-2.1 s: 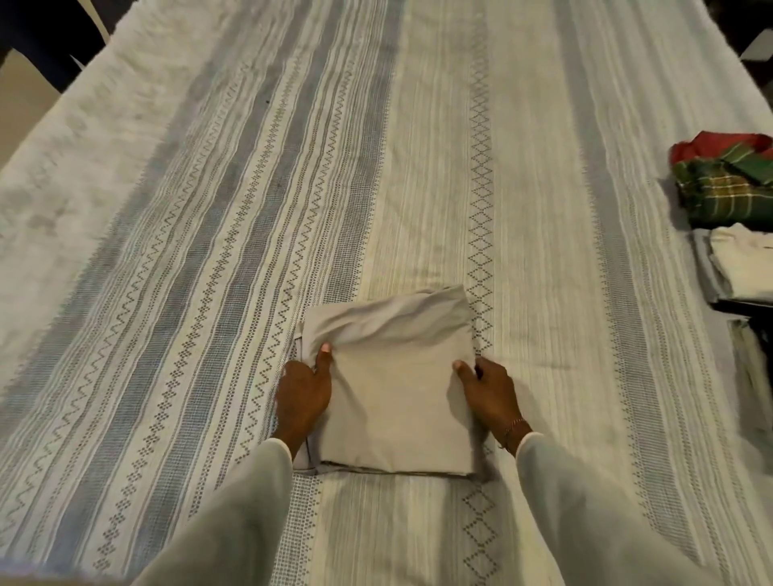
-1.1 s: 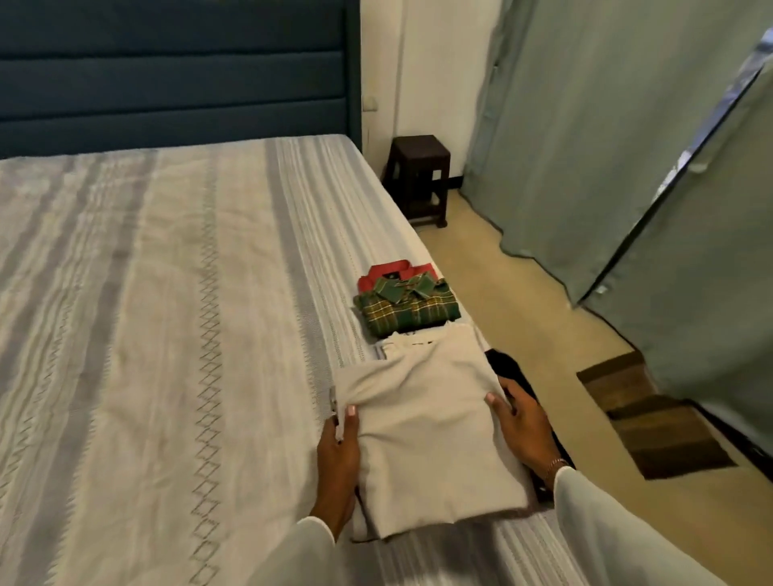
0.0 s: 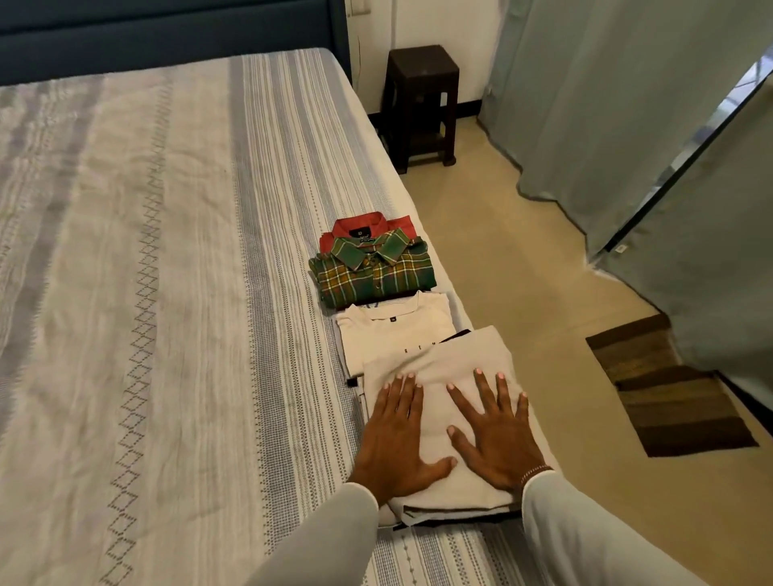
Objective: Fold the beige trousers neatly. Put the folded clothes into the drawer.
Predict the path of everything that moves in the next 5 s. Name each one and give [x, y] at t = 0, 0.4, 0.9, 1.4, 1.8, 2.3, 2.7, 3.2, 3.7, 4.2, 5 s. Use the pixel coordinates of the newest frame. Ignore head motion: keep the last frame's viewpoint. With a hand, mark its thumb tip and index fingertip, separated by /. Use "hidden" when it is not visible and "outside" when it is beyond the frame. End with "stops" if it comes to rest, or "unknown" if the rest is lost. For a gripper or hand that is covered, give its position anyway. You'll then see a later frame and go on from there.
left hand: [457, 453]/[421, 382] [455, 488]/[412, 391] [460, 491]/[423, 378] [468, 496]/[480, 386] outside unknown
right hand: [452, 427]/[454, 384] [449, 428]/[450, 391] [456, 415]/[460, 380] [531, 463]/[558, 409] outside unknown

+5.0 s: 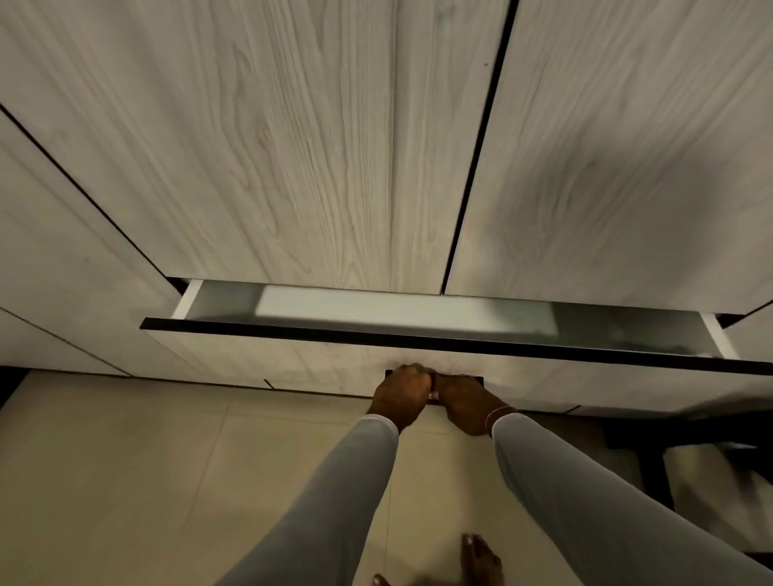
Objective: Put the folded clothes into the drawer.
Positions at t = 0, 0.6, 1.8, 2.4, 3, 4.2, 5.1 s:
wide wardrobe drawer with black handle: [435, 369] [440, 438] [426, 514] [377, 440] stops
left hand: [423, 380]/[426, 375] [421, 484]/[427, 480] outside [45, 566]/outside unknown
right hand: [446, 398]/[428, 376] [449, 496]/[430, 469] outside [118, 447]/[112, 388] outside unknown

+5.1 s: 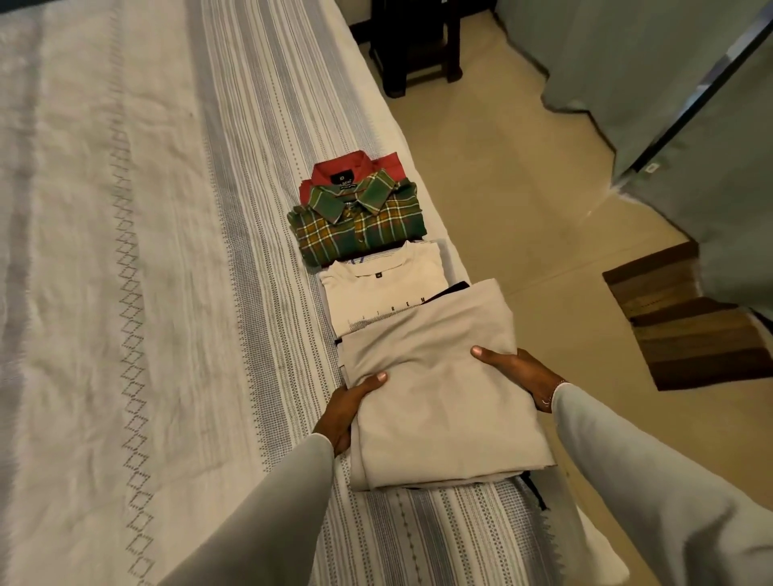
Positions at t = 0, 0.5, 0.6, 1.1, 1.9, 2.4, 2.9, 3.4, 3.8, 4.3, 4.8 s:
folded beige trousers: [437, 389] [474, 477] [502, 527] outside hidden hidden outside hidden hidden hidden hidden
folded black drawstring trousers: [453, 290] [451, 552] [460, 584] outside outside outside outside outside stops
left hand: [389, 382]/[382, 383] [413, 389]/[414, 395] [427, 395]/[439, 412] outside unknown
right hand: [472, 353]/[472, 355] [544, 424]/[534, 414] [586, 468]/[572, 452] outside unknown

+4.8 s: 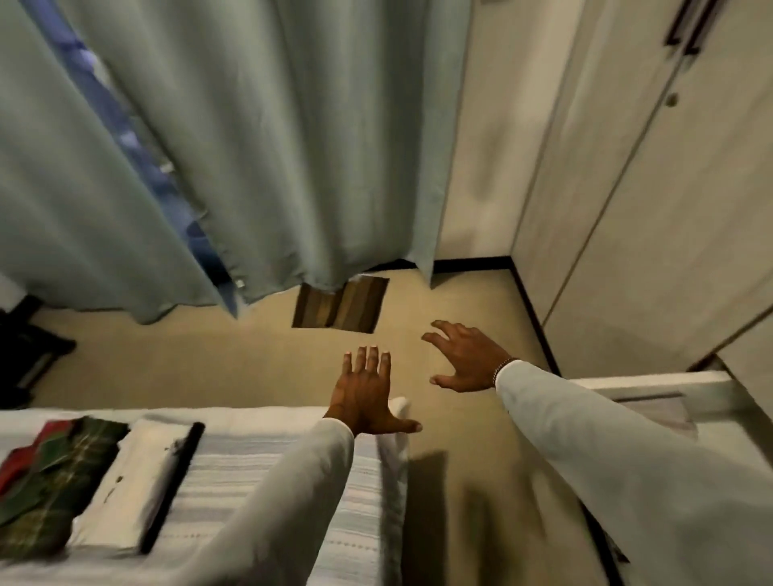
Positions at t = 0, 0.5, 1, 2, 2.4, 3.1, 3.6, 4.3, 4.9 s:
stack of folded white T-shirts: [135, 486] [135, 486] [135, 486] [124, 481] [122, 462] [325, 360] [687, 429] outside outside
left hand: [421, 421]/[387, 348] [162, 489]/[102, 464] [85, 526]/[76, 563] [92, 510]/[95, 525] [81, 490]/[83, 501] [273, 345]/[282, 350] [603, 367]/[595, 365] outside/[756, 576] [649, 581]/[646, 562]
right hand: [432, 382]/[426, 337] [213, 424]/[198, 388] [155, 445]/[166, 419] [137, 442]/[162, 427] [158, 428]/[165, 413] [379, 337]/[390, 326] [757, 445]/[751, 433] outside outside

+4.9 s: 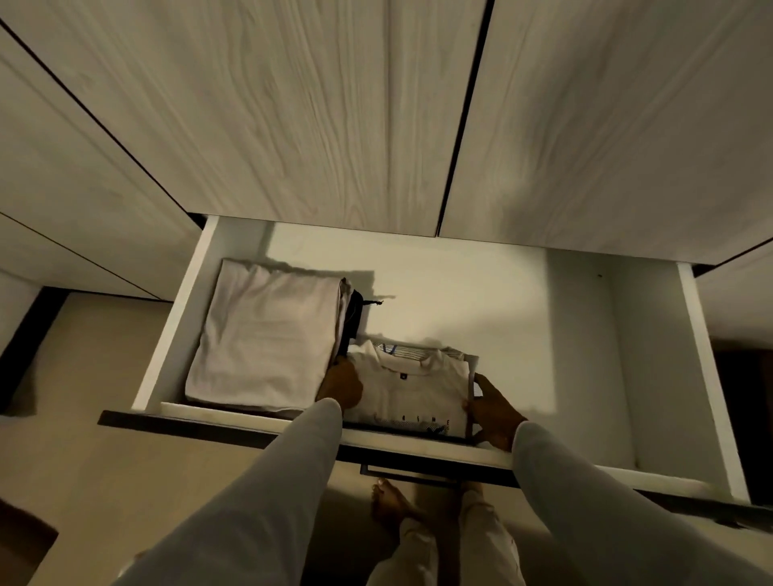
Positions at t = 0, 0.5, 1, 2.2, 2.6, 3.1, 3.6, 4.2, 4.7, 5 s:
left hand: [351, 379]/[343, 367] [371, 418]/[373, 356] [374, 396]/[366, 341] unknown
right hand: [467, 405]/[462, 378] [439, 426]/[442, 362] [409, 405]/[408, 341] unknown

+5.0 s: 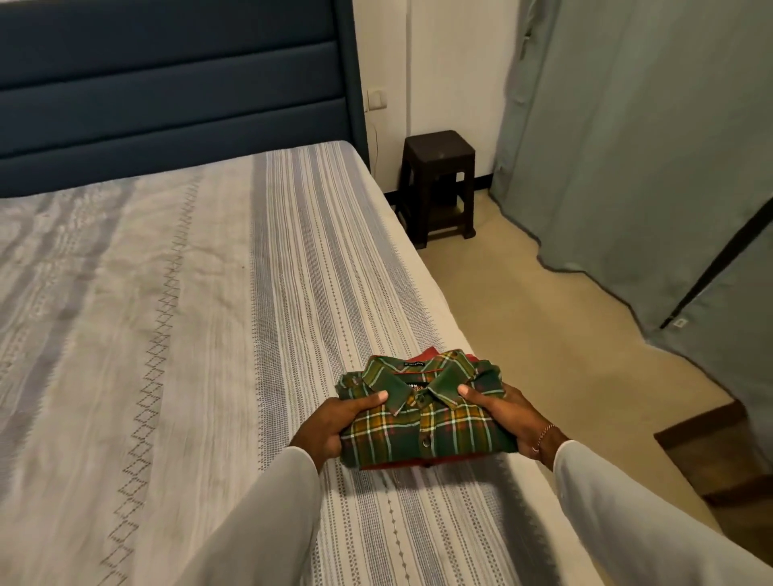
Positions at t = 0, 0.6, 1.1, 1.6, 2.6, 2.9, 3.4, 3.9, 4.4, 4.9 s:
folded green plaid and red shirts: [423, 411] [631, 571] hidden hidden hidden hidden hidden hidden hidden hidden
left hand: [392, 403]/[380, 405] [551, 525]/[528, 471] unknown
right hand: [458, 390]/[464, 386] outside unknown

